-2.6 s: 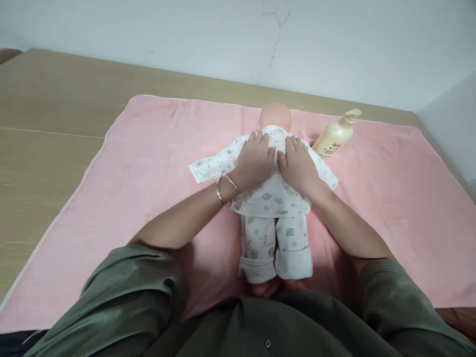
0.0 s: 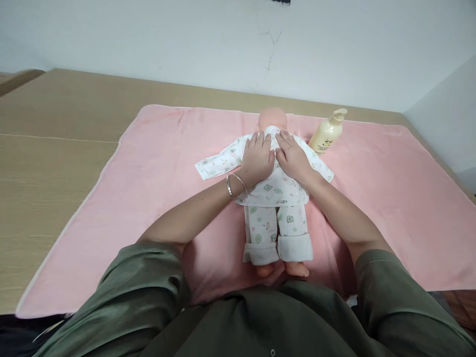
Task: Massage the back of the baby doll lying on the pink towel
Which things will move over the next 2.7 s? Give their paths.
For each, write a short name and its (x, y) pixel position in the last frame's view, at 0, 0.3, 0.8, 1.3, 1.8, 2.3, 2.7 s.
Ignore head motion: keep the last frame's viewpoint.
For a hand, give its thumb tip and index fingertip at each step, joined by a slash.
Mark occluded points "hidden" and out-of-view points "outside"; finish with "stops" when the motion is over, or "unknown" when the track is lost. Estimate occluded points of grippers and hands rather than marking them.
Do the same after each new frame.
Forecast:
right hand: (277, 151)/(273, 135) (277, 149)/(283, 134) (275, 148)/(280, 136) (274, 153)/(278, 138) (277, 149)/(279, 133) (278, 148)/(276, 132) (275, 150)/(271, 137)

